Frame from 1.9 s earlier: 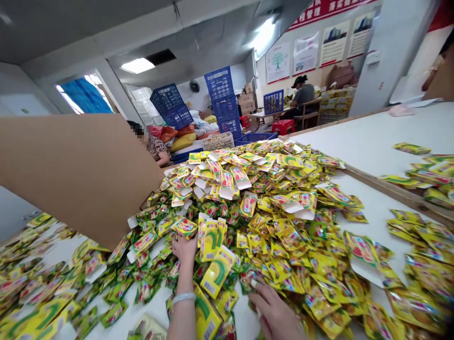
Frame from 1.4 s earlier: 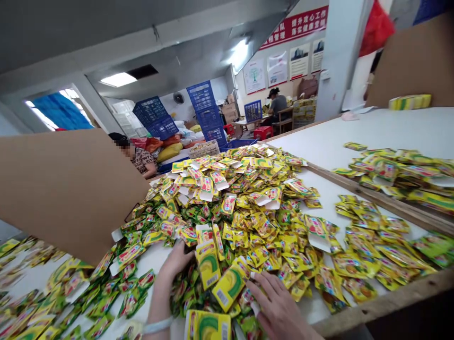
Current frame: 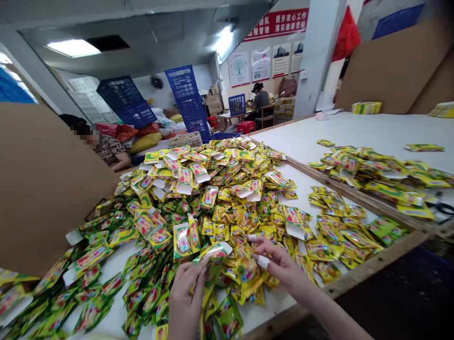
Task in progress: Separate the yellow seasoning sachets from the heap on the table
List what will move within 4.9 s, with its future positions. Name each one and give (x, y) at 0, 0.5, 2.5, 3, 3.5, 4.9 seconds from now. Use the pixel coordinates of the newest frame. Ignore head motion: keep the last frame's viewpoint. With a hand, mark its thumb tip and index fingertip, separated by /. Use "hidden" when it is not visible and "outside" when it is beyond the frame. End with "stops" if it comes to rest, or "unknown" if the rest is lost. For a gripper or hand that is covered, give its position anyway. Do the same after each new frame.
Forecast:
small yellow carton: (215, 252) (215, 252) (270, 333) hidden hidden hidden
small yellow carton: hidden (195, 275) (195, 275) (195, 275) (195, 275) (210, 286)
bunch of seasoning sachets: (243, 262) (238, 303) hidden hidden hidden hidden
bunch of seasoning sachets: hidden hidden hidden (238, 284) (253, 277) (247, 253)
left hand: (208, 273)/(213, 265) (239, 312)/(234, 296) outside/(261, 299) (228, 321)/(224, 301) (225, 278)/(225, 269) (232, 297)/(230, 285)
right hand: (256, 258)/(254, 262) (246, 303)/(233, 285) unknown

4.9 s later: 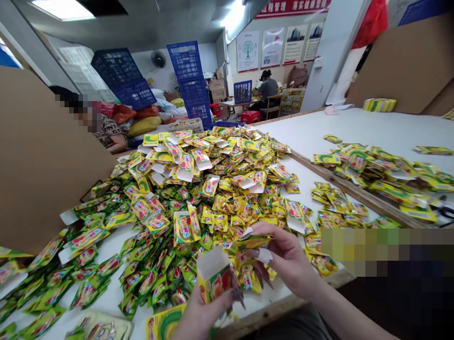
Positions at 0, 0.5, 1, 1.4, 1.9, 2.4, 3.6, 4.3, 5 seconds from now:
small yellow carton: (214, 279) (230, 313) (254, 320) (341, 181) stops
small yellow carton: (165, 324) (165, 324) (165, 324) (165, 324) (165, 324) (165, 324) (203, 299) (226, 303) (227, 324)
bunch of seasoning sachets: (252, 246) (242, 304) hidden hidden hidden hidden hidden hidden hidden
bunch of seasoning sachets: hidden hidden hidden hidden (224, 276) (228, 268) (230, 323) (234, 273) (245, 331)
left hand: (232, 286)/(229, 273) (245, 330)/(243, 274) outside/(259, 279) (199, 263)/(188, 256) (218, 271)/(215, 253) (218, 276)/(216, 264) (211, 271)/(220, 267) (251, 315)/(240, 293) (266, 338)/(256, 291)
right hand: (253, 253)/(251, 242) (269, 304)/(237, 304) unknown

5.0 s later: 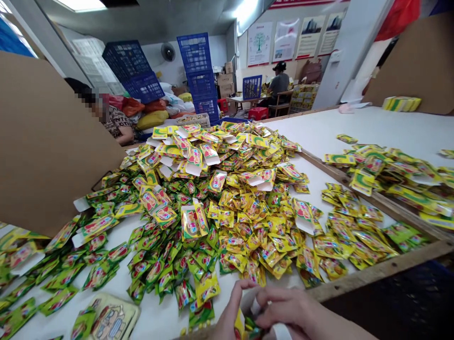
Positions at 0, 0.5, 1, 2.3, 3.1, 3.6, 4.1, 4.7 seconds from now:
small yellow carton: (243, 321) (376, 183) stops
small yellow carton: (189, 221) (189, 221) (189, 221) (189, 222) (227, 283) (240, 304) hidden hidden
bunch of seasoning sachets: hidden hidden (231, 252) (250, 252) (237, 253) (246, 293) hidden hidden
left hand: (272, 335)/(262, 288) (211, 297)/(212, 273) (206, 282)/(204, 264) (206, 223)/(192, 215) (250, 298)/(242, 277) (262, 337)/(257, 282) (223, 290)/(230, 260) (207, 258)/(199, 257)
right hand: (268, 330)/(255, 339) (312, 234)/(308, 218) (230, 267)/(226, 256) (252, 261)/(246, 250) (246, 259)/(239, 252) (271, 286)/(253, 294) unknown

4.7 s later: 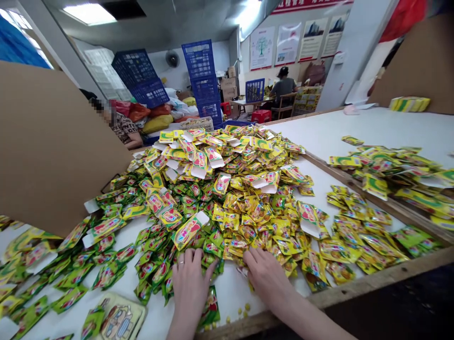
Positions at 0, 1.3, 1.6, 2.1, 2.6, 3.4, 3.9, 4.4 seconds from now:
small yellow carton: (190, 230) (196, 228) (219, 263) (237, 299) (247, 306) (323, 177) stops
bunch of seasoning sachets: (245, 260) (263, 252) (274, 240) (249, 286) hidden hidden hidden hidden
bunch of seasoning sachets: hidden hidden hidden hidden hidden (237, 248) (236, 259) (224, 274)
left hand: (212, 259)/(204, 258) (196, 231)/(191, 224) (228, 267)/(224, 253) (257, 306)/(252, 273) (271, 334)/(263, 283) (210, 250)/(206, 241) (207, 246)/(198, 227) (209, 269)/(194, 239)
right hand: (252, 266)/(245, 263) (265, 257)/(258, 248) (269, 251)/(267, 240) (269, 285)/(247, 292) unknown

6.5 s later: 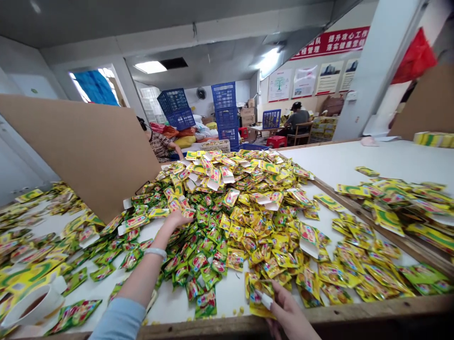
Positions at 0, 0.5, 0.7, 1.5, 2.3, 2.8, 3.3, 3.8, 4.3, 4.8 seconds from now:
small yellow carton: hidden (194, 252) (224, 290) (248, 337) hidden hidden hidden hidden hidden hidden
small yellow carton: (309, 239) (309, 239) (309, 239) (309, 239) (309, 239) (309, 239) (309, 239) (300, 261) (236, 274) (256, 302)
bunch of seasoning sachets: (260, 295) (257, 282) (254, 262) outside hidden hidden hidden hidden hidden hidden
bunch of seasoning sachets: hidden hidden hidden hidden (241, 251) (234, 276) (319, 284) (339, 275) (293, 262) (266, 292)
right hand: (260, 294)/(258, 284) (257, 287)/(256, 278) (250, 264)/(250, 254) (262, 328)/outside (241, 264)/(235, 258) (256, 302)/(241, 278) (323, 287)/(314, 282) (345, 278)/(332, 266) (286, 269)/(283, 263) (287, 294)/(259, 291)

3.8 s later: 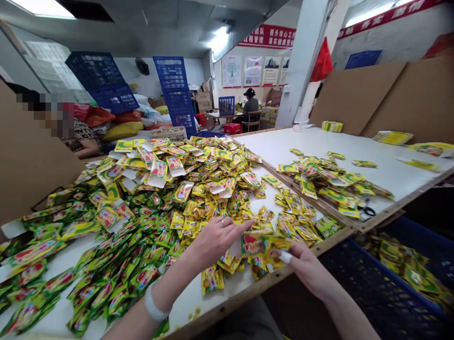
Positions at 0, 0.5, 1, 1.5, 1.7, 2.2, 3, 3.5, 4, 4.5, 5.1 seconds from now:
small yellow carton: (248, 245) (184, 281) (208, 302) (209, 314) (211, 320) (211, 331) (269, 204) hidden hidden hidden hidden
bunch of seasoning sachets: (277, 249) (239, 252) (213, 294) (210, 302) (214, 316) hidden hidden hidden hidden hidden hidden
bunch of seasoning sachets: hidden hidden hidden hidden hidden hidden hidden (206, 266) (192, 268) (206, 263) (258, 244)
left hand: (232, 233)/(247, 219) (196, 280)/(199, 266) (224, 315)/(224, 282) (223, 328)/(224, 282) outside/(221, 284) outside/(234, 301) (174, 282)/(174, 267) (171, 271)/(168, 263) (189, 269)/(192, 268) (206, 263)/(209, 252) (223, 203)/(217, 185)
right hand: (280, 252)/(272, 242) (232, 262)/(230, 256) (233, 288)/(205, 298) (229, 305)/(204, 311) (232, 300)/(211, 320) (222, 321)/(210, 325) (276, 217)/(272, 211) (209, 281)/(204, 275) (198, 304)/(186, 280) (213, 258)/(221, 265) (258, 244)/(251, 232)

